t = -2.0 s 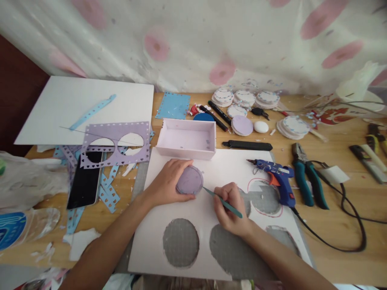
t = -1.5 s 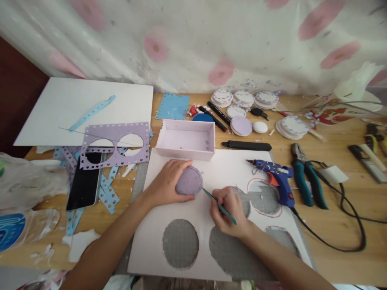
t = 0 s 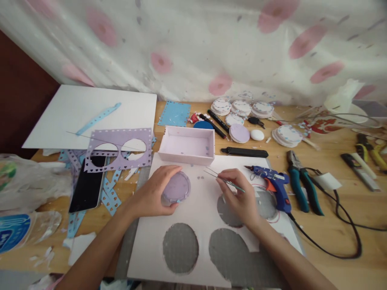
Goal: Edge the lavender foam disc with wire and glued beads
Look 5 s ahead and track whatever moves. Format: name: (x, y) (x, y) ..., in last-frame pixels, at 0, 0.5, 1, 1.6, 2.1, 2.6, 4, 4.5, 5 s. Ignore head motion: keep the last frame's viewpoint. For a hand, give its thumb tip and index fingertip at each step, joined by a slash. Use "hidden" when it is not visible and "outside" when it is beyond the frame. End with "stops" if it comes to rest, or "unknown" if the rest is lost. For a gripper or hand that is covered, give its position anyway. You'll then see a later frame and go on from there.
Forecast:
lavender foam disc: (177, 188) (177, 189) (192, 197) (194, 197) (194, 197) (194, 197) (194, 197) (198, 207) (194, 209)
teal tweezers: (224, 180) (207, 172) (236, 179) (225, 192) (224, 192) (225, 188) (202, 209) (232, 189) (222, 198)
tiny blue bead: hidden hidden (210, 170) (200, 181) (195, 181) (197, 183) hidden (204, 189) (204, 189)
left hand: (174, 200)/(183, 169) (174, 201)/(184, 172) (190, 212)/(202, 178) (196, 185)/(198, 184) (193, 183)/(196, 185) (195, 184)/(198, 186) (196, 187)/(202, 198) (199, 229)/(203, 192) (191, 226)/(201, 194)
right hand: (220, 182)/(220, 178) (203, 172)/(202, 171) (231, 177)/(233, 176) (218, 195)/(220, 192) (218, 195)/(221, 190) (220, 189)/(222, 186) (212, 220)/(199, 215) (231, 190)/(229, 187) (223, 196)/(217, 196)

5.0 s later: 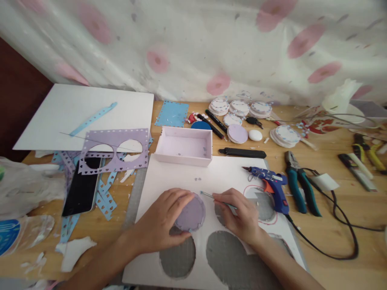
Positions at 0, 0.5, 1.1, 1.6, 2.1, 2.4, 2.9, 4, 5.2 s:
lavender foam disc: (190, 213) (186, 206) (186, 205) (192, 196) stops
teal tweezers: (220, 201) (224, 197) (220, 202) (239, 181) (227, 183) (223, 186) (225, 184) (243, 195) (186, 209)
tiny blue bead: (201, 193) (201, 193) (203, 191) (208, 176) (199, 182) (197, 184) (196, 183) (211, 178) hidden
left hand: (188, 229)/(198, 197) (183, 222)/(195, 191) (183, 222)/(193, 190) (193, 219)/(199, 179) (193, 188)/(197, 185) (193, 187)/(195, 188) (192, 186)/(194, 188) (187, 184)/(194, 183) (192, 192)/(189, 203)
right hand: (220, 199)/(215, 199) (224, 196)/(221, 194) (219, 201)/(215, 198) (236, 180)/(238, 179) (225, 184)/(226, 182) (221, 186)/(222, 184) (225, 185)/(225, 184) (237, 196)/(238, 193) (253, 200)/(248, 190)

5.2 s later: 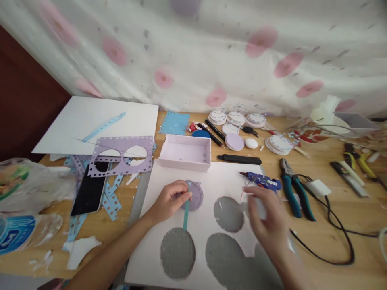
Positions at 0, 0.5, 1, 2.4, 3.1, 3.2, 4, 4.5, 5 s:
teal tweezers: (187, 209) (186, 211) (185, 207) (186, 205) (186, 204) (186, 204) (184, 204) (205, 213) (231, 195)
blue hot glue gun: (265, 181) (263, 183) (257, 183) (226, 181) (226, 180) (226, 180) (258, 179) stops
tiny blue bead: hidden hidden hidden (195, 184) (195, 184) (195, 184) (193, 183) (207, 180) (214, 180)
left hand: (192, 193)/(190, 203) (194, 196)/(190, 207) (195, 191)/(190, 202) (195, 190)/(191, 202) (195, 190)/(191, 202) (195, 190)/(191, 202) (193, 189)/(189, 201) (210, 187)/(208, 203) (210, 191)/(212, 198)
right hand: (247, 201)/(243, 191) (265, 198)/(273, 197) (253, 193)/(268, 191) (223, 191)/(234, 182) (224, 191)/(235, 182) (224, 191)/(234, 182) (252, 189)/(268, 183) (217, 214)/(211, 214) (226, 197)/(228, 196)

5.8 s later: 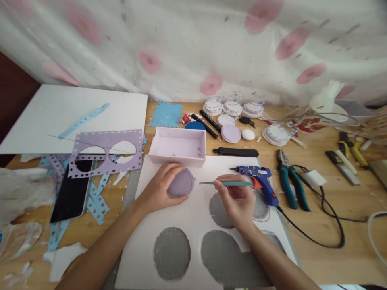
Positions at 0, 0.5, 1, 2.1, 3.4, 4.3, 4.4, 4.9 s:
lavender foam disc: (181, 183) (182, 185) (182, 183) (182, 184) (183, 185) (179, 201) stops
teal tweezers: (226, 184) (217, 188) (220, 186) (214, 192) (213, 195) (228, 186) (216, 191) (234, 186)
tiny blue bead: (200, 183) (195, 189) (195, 186) (195, 189) hidden hidden hidden hidden
left hand: (185, 197)/(186, 170) (187, 201)/(185, 169) (187, 200)/(184, 168) (186, 200)/(186, 169) (186, 200)/(185, 169) (176, 218)/(187, 182) (178, 223)/(188, 186) (164, 168)/(170, 165)
right hand: (217, 185)/(220, 184) (207, 188)/(209, 188) (211, 186)/(214, 186) (205, 192)/(206, 192) (206, 194)/(205, 195) (219, 185)/(225, 189) (212, 188)/(216, 192) (227, 183)/(233, 186)

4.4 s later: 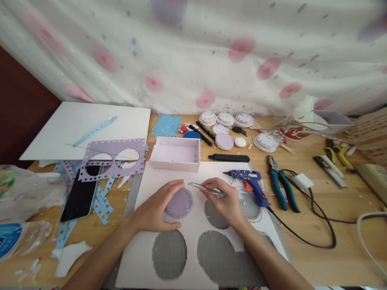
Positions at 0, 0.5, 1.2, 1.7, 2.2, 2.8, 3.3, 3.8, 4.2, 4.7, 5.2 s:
teal tweezers: (209, 189) (224, 184) (229, 182) (229, 180) (215, 171) (222, 175) (228, 179) (227, 184) (222, 185) (208, 187) (221, 182)
tiny blue bead: hidden hidden hidden hidden hidden hidden (203, 171) (203, 176) (198, 179) (188, 184) (181, 177)
left hand: (176, 220)/(185, 185) (163, 170)/(169, 167) (164, 175)/(171, 181) (164, 174)/(170, 179) (164, 174)/(170, 178) (164, 174)/(170, 180) (168, 163)/(175, 157) (185, 209)/(187, 183) (185, 203)/(187, 177) (184, 186)/(187, 187) (179, 179)/(179, 181)
right hand: (205, 187)/(209, 190) (217, 181)/(223, 183) (223, 179)/(228, 180) (222, 179)/(235, 180) (209, 169)/(218, 175) (200, 168)/(202, 173) (222, 178)/(241, 183) (221, 182)/(240, 187) (217, 185)/(234, 189) (206, 187)/(221, 191) (217, 181)/(233, 185)

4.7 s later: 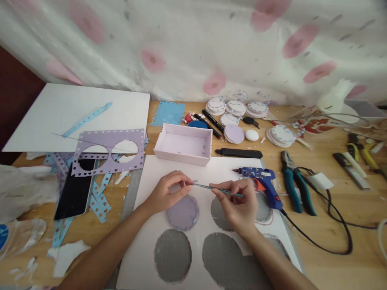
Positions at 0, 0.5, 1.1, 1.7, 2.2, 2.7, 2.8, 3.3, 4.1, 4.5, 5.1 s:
lavender foam disc: (183, 213) (183, 213) (183, 213) (183, 213) (183, 213) (183, 213) (183, 213) (183, 213) (189, 199) (187, 198) (191, 194)
teal tweezers: (218, 189) (234, 184) (221, 187) (219, 190) (213, 193) (216, 192) (216, 192) (219, 190) (239, 189) (242, 188) (238, 186)
tiny blue bead: (193, 184) (186, 175) (187, 177) (191, 182) (191, 187) (189, 187) (189, 187) (192, 187) (210, 180) stops
left hand: (190, 186)/(192, 186) (183, 178)/(184, 179) (184, 180)/(185, 180) (188, 183)/(189, 184) (191, 188)/(191, 193) (186, 188)/(189, 194) (186, 188)/(189, 194) (188, 187)/(194, 191) (191, 207)/(197, 181) (191, 208)/(190, 177) (189, 204)/(194, 178)
right hand: (215, 189)/(233, 194) (228, 183)/(249, 189) (217, 185)/(231, 190) (219, 190)/(237, 200) (212, 195)/(229, 204) (213, 191)/(231, 196) (213, 190)/(230, 195) (217, 187)/(236, 192) (238, 187)/(259, 194) (241, 186)/(262, 193) (237, 184)/(258, 191)

